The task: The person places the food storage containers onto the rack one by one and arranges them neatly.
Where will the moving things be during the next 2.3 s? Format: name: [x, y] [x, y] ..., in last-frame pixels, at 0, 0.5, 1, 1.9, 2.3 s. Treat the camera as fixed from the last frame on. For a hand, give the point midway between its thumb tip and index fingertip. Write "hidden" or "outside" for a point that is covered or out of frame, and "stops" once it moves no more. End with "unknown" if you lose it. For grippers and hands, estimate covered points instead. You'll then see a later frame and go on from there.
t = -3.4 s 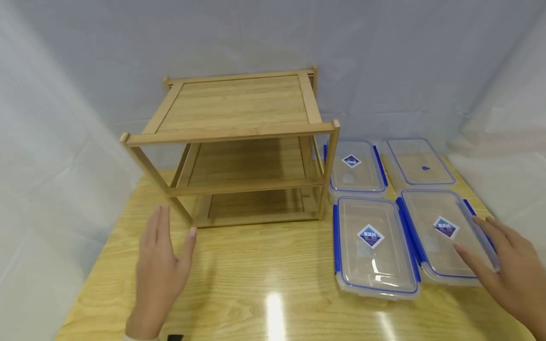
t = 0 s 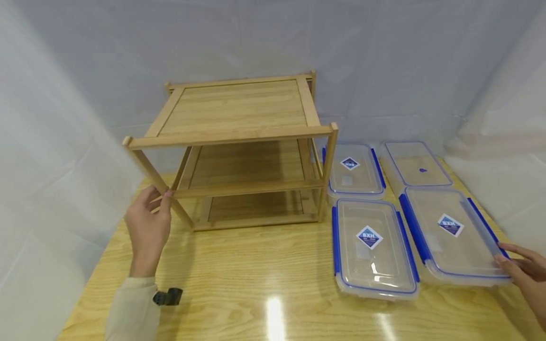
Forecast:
large clear container with blue clips: [452, 238] [456, 224] [451, 199] [433, 137] [411, 111]
right hand: [484, 244] [489, 231] [490, 204] [474, 140] [456, 112]

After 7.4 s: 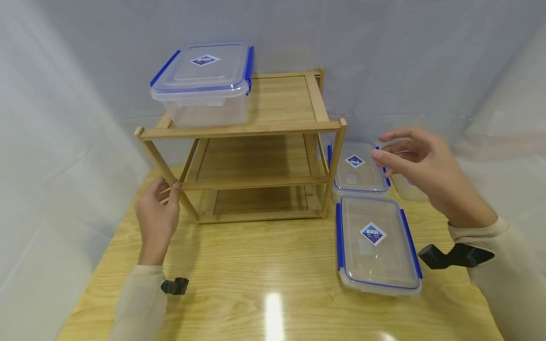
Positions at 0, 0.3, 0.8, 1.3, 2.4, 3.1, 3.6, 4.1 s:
large clear container with blue clips: [376, 244] [376, 244] [376, 244] [376, 244] [376, 246] [385, 238] [395, 222] [413, 193]
right hand: [367, 149] [395, 176] [409, 213] [402, 227] [394, 232] [403, 225] [415, 208] [436, 180]

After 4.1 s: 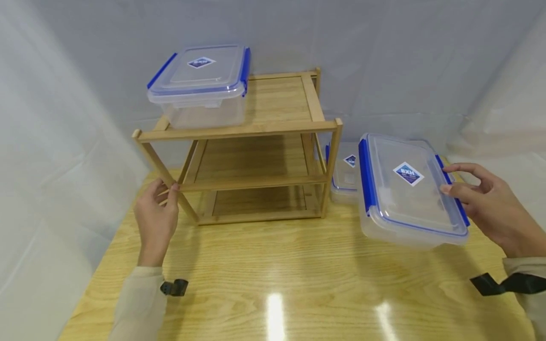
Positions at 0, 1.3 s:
large clear container with blue clips: [409, 191] [405, 114]
right hand: [433, 178] [431, 103]

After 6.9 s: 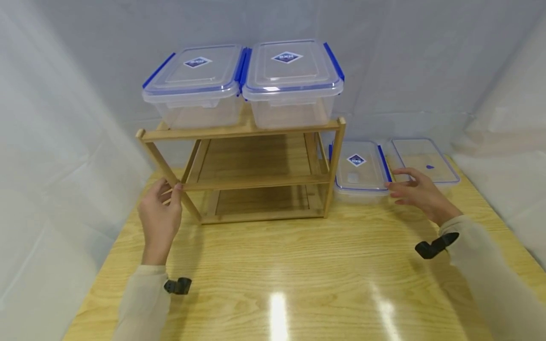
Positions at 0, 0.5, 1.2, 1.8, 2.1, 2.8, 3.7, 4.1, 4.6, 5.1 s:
medium clear container with blue clips: [360, 170] [360, 170] [360, 172] [362, 174] [366, 172] [388, 169] [403, 202] [402, 214] [388, 229] [350, 241]
right hand: [378, 179] [374, 179] [373, 181] [377, 181] [382, 179] [411, 182] [438, 216] [441, 227] [431, 237] [396, 240]

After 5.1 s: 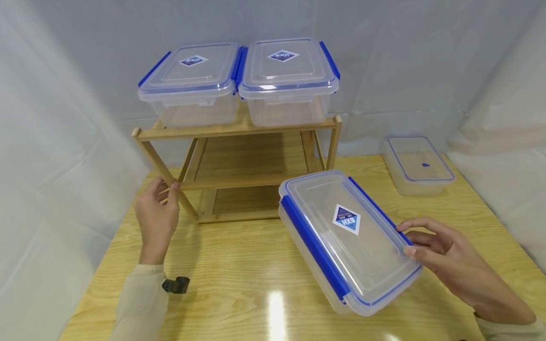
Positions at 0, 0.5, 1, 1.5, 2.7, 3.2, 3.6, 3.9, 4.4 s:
medium clear container with blue clips: [346, 239] [301, 233] [262, 203] [245, 176] [225, 160] [220, 157] [217, 155] stops
right hand: [392, 237] [347, 229] [306, 201] [281, 175] [250, 153] [244, 157] [242, 162] [242, 163] [268, 179]

